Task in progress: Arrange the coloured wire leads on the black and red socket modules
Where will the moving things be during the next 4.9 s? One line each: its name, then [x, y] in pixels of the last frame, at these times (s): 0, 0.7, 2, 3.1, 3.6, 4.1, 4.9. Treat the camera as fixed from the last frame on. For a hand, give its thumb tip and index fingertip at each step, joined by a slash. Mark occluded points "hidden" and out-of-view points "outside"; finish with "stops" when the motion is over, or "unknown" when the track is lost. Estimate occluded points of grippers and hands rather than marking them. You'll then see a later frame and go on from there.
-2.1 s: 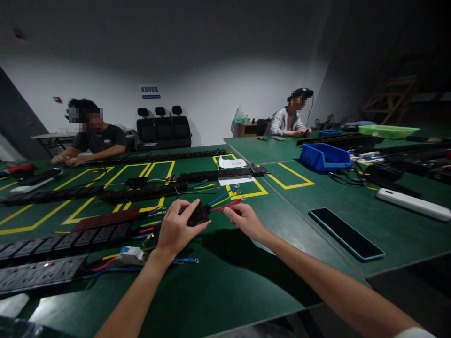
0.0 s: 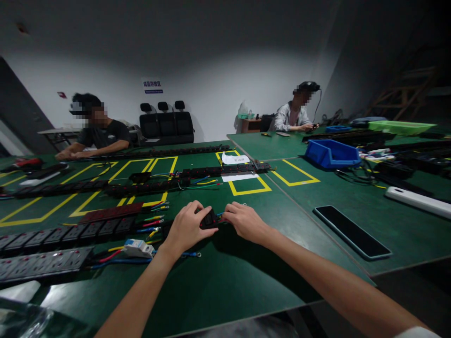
left hand: [214, 229]/[212, 209] [214, 228]/[211, 208] [214, 217]/[207, 199] stops
right hand: [230, 219]/[225, 222] [230, 217]/[225, 220] [228, 202]/[232, 211] [228, 203]/[233, 211] [236, 195]/[235, 197] [241, 190]/[243, 196] [239, 192]/[242, 198]

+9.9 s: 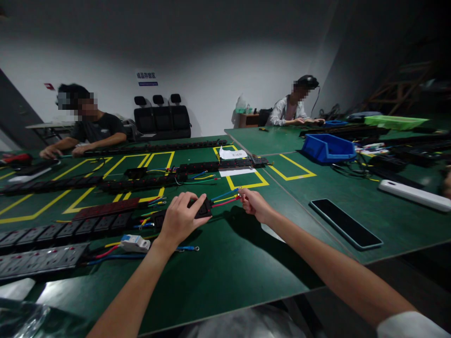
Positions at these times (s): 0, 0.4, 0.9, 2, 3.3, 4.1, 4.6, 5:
right hand: [237, 191]/[244, 198] [239, 189]/[236, 186] [237, 188]/[236, 183] [237, 188]/[238, 189] [237, 189]/[236, 187] [237, 187]/[237, 190] [237, 187]/[236, 186] [236, 188]/[235, 191]

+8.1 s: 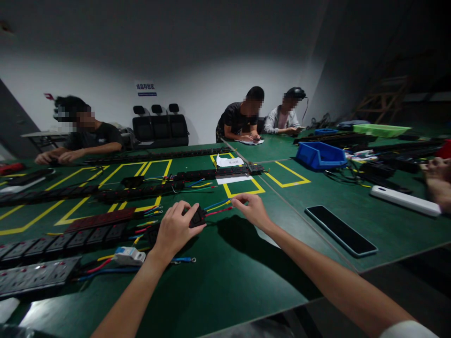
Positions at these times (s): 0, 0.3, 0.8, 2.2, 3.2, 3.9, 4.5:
black socket module with coloured wire leads: [183, 223] [182, 222] [180, 223] [179, 224] [174, 221] [111, 197] [104, 207]
left hand: [201, 223]/[198, 205] [201, 221]/[197, 204] [201, 220]/[196, 204] [201, 222]/[196, 204] [204, 219]/[198, 198] [149, 200]/[150, 183] [139, 206]/[132, 198]
right hand: [233, 200]/[231, 203] [232, 199]/[230, 204] [233, 198]/[231, 202] [233, 199]/[230, 206] [238, 192]/[237, 195] [233, 196]/[232, 200] [229, 205]/[229, 209]

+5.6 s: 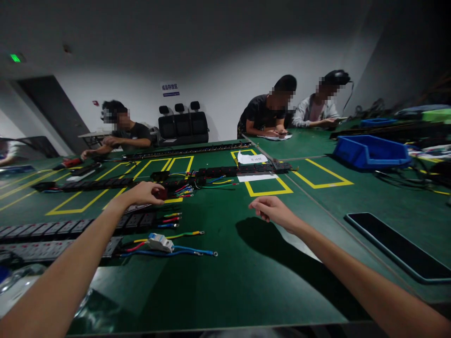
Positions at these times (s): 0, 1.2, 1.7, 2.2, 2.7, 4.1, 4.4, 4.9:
red socket module with coloured wire leads: [141, 199] [198, 217] stops
left hand: [163, 203]/[165, 193] [224, 224]/[223, 205] stops

